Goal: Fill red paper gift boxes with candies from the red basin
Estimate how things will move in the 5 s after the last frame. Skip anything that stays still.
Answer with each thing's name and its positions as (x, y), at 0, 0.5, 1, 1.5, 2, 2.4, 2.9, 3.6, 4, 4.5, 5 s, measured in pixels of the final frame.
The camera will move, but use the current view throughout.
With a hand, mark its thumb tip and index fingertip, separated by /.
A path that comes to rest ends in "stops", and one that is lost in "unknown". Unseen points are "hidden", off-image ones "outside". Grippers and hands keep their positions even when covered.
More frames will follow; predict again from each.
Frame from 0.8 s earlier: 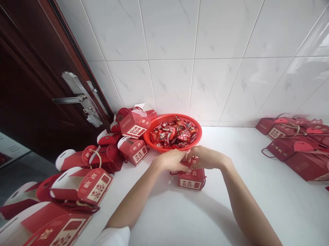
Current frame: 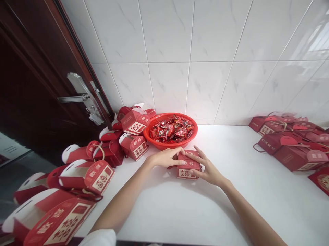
left hand: (185, 163)/(183, 158) (188, 164)/(188, 155) (187, 164)/(188, 156) (189, 163)/(187, 156) (189, 163)/(188, 156) (191, 163)/(189, 156) (180, 147)/(183, 144) (192, 156)/(193, 143) (190, 154)/(193, 137) (187, 151)/(191, 134) (188, 154)/(189, 136)
right hand: (189, 170)/(185, 153) (193, 172)/(192, 150) (195, 170)/(195, 148) (201, 172)/(198, 149) (212, 154)/(209, 152) (218, 153)/(211, 149) (198, 161)/(193, 159) (192, 149)/(190, 147) (185, 146)/(187, 142) (187, 144)/(186, 138) (186, 143)/(186, 136)

